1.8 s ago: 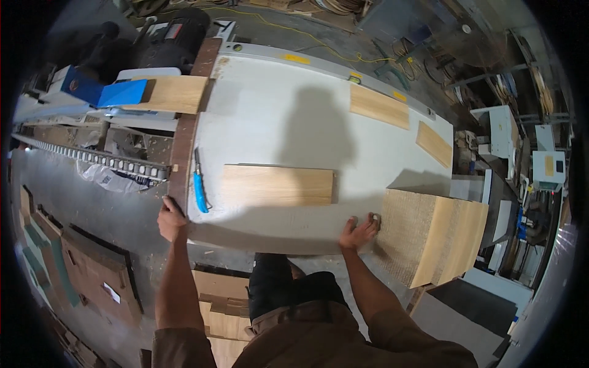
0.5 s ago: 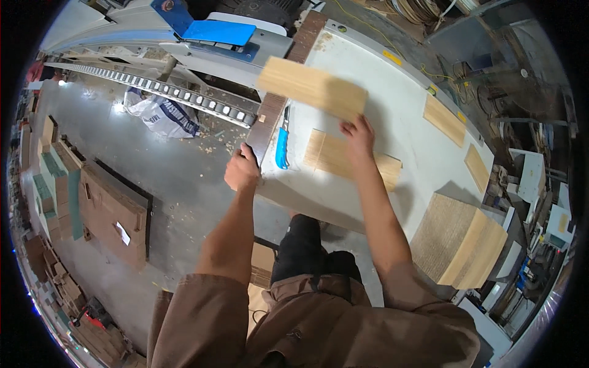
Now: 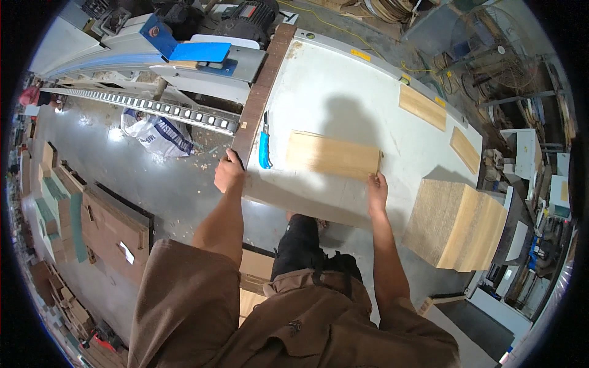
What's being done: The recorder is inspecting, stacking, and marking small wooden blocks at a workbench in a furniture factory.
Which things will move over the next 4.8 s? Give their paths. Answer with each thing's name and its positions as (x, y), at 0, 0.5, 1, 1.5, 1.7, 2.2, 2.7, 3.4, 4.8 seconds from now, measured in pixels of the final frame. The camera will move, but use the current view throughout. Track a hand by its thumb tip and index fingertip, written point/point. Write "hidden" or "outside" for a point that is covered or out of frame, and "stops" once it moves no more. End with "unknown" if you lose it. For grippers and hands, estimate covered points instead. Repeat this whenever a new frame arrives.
right hand: (371, 173)/(369, 169) (360, 171)/(375, 168) (385, 189)/(399, 186) (384, 190)/(397, 188) (389, 190)/(401, 187) (389, 187)/(400, 184) (387, 186)/(398, 184) (386, 187)/(397, 183) (386, 191)/(397, 187)

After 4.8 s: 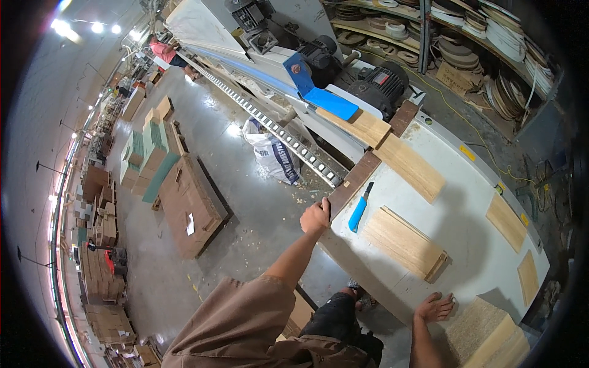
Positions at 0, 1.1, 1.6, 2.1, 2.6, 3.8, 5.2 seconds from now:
light wooden board: (403, 243) (403, 243) (403, 243) (403, 243) (403, 243) (415, 252) hidden
small stack of wooden boards: (406, 244) (406, 244) (406, 244) (406, 244) (406, 244) (417, 251) (398, 259)
left hand: (326, 199)/(323, 206) (321, 197)/(316, 205) (322, 197)/(318, 204) (324, 200)/(321, 206) (322, 200)/(320, 206) (407, 231)/(413, 212) (392, 248)/(403, 241)
right hand: (441, 295)/(453, 294) (436, 293)/(450, 294) (436, 293)/(450, 294) (436, 297)/(450, 297) (359, 353)/(358, 360) (396, 282)/(396, 283) (409, 278)/(429, 269)

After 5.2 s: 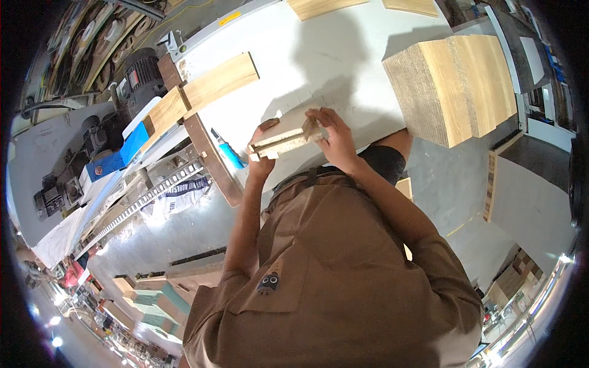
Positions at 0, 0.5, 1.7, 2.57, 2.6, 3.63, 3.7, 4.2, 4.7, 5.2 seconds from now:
small stack of wooden boards: (286, 138) (307, 122) (304, 116) (296, 123) (295, 124) (297, 122) (297, 122) (296, 124) (295, 128) (291, 128)
blue utility knife: (228, 151) (228, 151) (228, 151) (225, 146) (225, 146) (277, 164) (275, 164) (262, 161) (251, 154) (218, 119)
left hand: (276, 137)/(275, 123) (295, 131)/(276, 110) (289, 128)/(284, 118) (245, 144)/(223, 142) (242, 148)/(220, 147) (286, 168)/(276, 147) (285, 167)/(273, 144) (280, 163)/(271, 141) (271, 153)/(266, 131) (226, 114)/(213, 108)
right hand: (313, 132)/(312, 111) (311, 128)/(318, 96) (313, 124)/(317, 107) (293, 132)/(293, 109) (293, 132)/(293, 109) (296, 133)/(294, 111) (296, 133)/(294, 110) (295, 135)/(293, 110) (292, 136)/(294, 115) (295, 136)/(292, 115)

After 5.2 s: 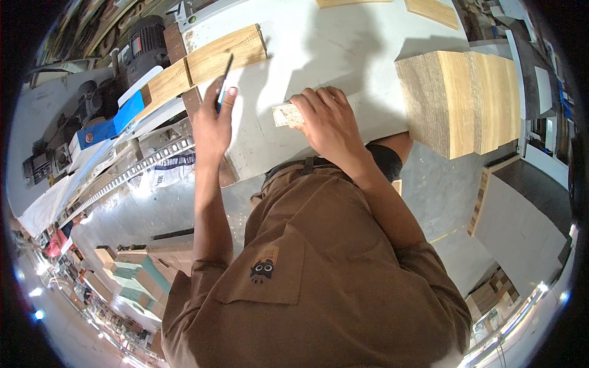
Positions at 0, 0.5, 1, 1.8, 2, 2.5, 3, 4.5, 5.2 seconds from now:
blue utility knife: (221, 94) (236, 100) (265, 136) (248, 121) stops
left hand: (230, 90)/(217, 82) (248, 92)/(242, 85) (275, 141)/(269, 117) (273, 123)/(270, 117) stops
right hand: (299, 122)/(299, 100) (295, 119)/(298, 96) (296, 119)/(299, 94) (289, 125)/(296, 94) stops

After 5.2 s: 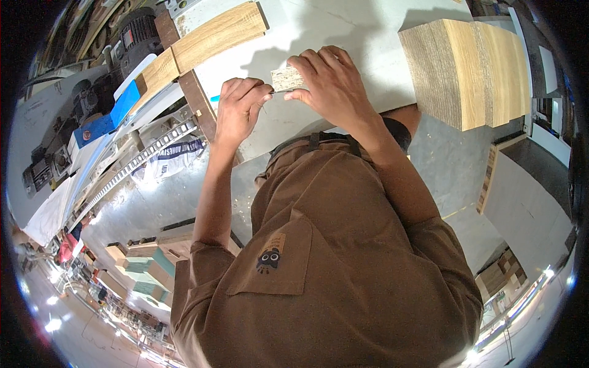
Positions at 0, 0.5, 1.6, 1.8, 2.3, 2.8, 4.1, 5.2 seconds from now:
blue utility knife: (243, 95) (244, 95) (242, 92) (242, 93) (253, 92) (250, 95) (213, 77) (248, 97)
left hand: (269, 96)/(269, 90) (269, 95)/(269, 90) (268, 94)/(267, 89) (263, 90)/(262, 85) (255, 84)/(262, 86) (263, 88)/(263, 82) (231, 70)/(228, 71) (265, 90)/(263, 76)
right hand: (289, 99)/(296, 61) (290, 97)/(296, 62) (288, 97)/(295, 62) (286, 96)/(296, 61) (289, 93)/(296, 64) (296, 88)/(293, 62) (299, 89)/(291, 62) (300, 84)/(281, 52)

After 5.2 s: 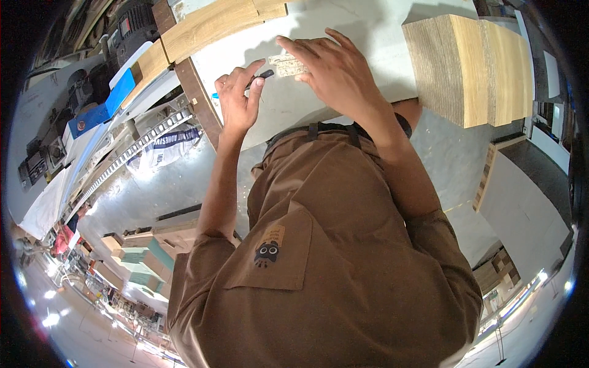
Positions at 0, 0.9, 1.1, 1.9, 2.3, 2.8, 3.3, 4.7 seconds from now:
small stack of wooden boards: (293, 64) (295, 67) (295, 67) (303, 65) (371, 69) (458, 66) (468, 68) (465, 74)
blue utility knife: (245, 85) (233, 78) (211, 68) (233, 96) stops
left hand: (262, 78)/(261, 63) (259, 72)/(257, 63) (229, 57)/(230, 53) (273, 79)/(251, 58) (319, 40)/(310, 25) (436, 11)/(426, 5) (464, 67)/(440, 60) (451, 35)/(449, 21)
right hand: (299, 72)/(281, 38) (300, 74)/(284, 45) (301, 75)/(284, 47) (332, 69)/(342, 42) (426, 96)/(420, 87) (479, 136)/(472, 134) (467, 111)/(456, 97) (461, 118)/(473, 123)

